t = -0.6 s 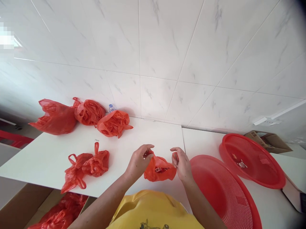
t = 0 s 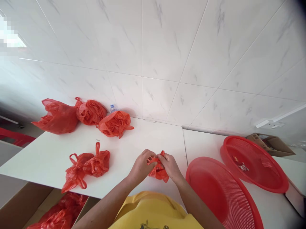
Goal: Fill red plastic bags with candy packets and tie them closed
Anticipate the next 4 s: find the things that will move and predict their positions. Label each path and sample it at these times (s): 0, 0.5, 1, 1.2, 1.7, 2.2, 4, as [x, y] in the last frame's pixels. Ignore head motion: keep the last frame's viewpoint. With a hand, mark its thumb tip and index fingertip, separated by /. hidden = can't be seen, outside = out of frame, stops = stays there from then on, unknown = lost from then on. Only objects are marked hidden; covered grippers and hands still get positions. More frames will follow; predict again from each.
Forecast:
red plastic bag of candy: [159, 169] [160, 172] [159, 170] [159, 170] [158, 172] [158, 170] [156, 155]
left hand: [154, 162]/[157, 158] [157, 166]/[160, 163] [153, 165]/[153, 167] [152, 164]/[152, 167] [152, 165]/[151, 167] [152, 165]/[152, 167] [150, 161]/[155, 147]
right hand: [158, 154]/[156, 161] [159, 155]/[160, 165] [162, 156]/[155, 158] [161, 158]/[157, 163] [158, 164]/[154, 163] [160, 166]/[158, 161] [164, 178]/[164, 181]

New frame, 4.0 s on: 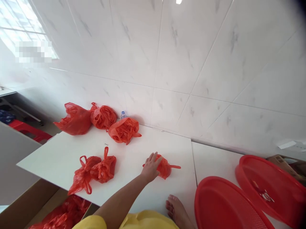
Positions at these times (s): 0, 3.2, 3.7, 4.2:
red plastic bag of candy: [163, 167] [151, 172] stops

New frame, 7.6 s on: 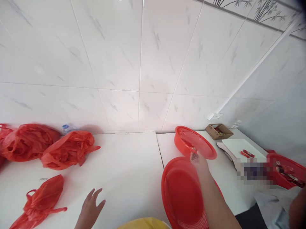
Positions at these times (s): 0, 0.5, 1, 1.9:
red colander with a few candies: [195, 143] [140, 154] [125, 176] [128, 176]
red plastic colander: [186, 194] [186, 194] [186, 194] [200, 156]
left hand: [103, 200]/[101, 191] [98, 189]/[100, 187] [99, 187]/[100, 187] [103, 190]/[100, 188]
right hand: [196, 151]/[196, 151] [157, 166]/[156, 170] [154, 212]/[151, 204] [192, 166]/[191, 158]

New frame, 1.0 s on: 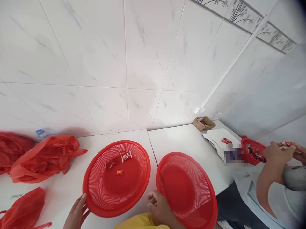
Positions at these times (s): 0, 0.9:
red plastic colander: [186, 190] [189, 147]
left hand: [89, 193]/[91, 193] [94, 196]/[90, 194]
right hand: [149, 207]/[146, 199] [182, 158]/[181, 150]

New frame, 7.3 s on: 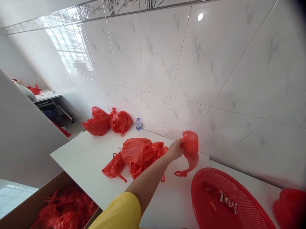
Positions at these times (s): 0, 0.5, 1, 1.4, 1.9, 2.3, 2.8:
red bag stuffed with spare bags: [138, 155] [138, 156] [142, 137] stops
empty red plastic bag: [190, 149] [183, 173] [183, 173] [183, 173] [183, 173] [183, 173] [178, 176]
crumpled red plastic bag: hidden [161, 184] [161, 184] [162, 193] [162, 145] [163, 149] [163, 149]
left hand: [185, 150]/[187, 145] [140, 163]/[128, 156] [156, 150]/[150, 145] [160, 201]/[164, 179] [163, 151]/[158, 143] [170, 175]/[168, 166] [164, 180]/[164, 171]

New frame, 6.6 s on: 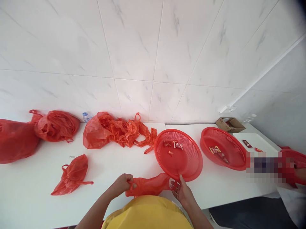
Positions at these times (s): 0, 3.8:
empty red plastic bag: [149, 185] [140, 171]
left hand: [133, 186]/[129, 185] [126, 157]/[125, 159]
right hand: [179, 174]/[174, 180] [145, 172]/[146, 158]

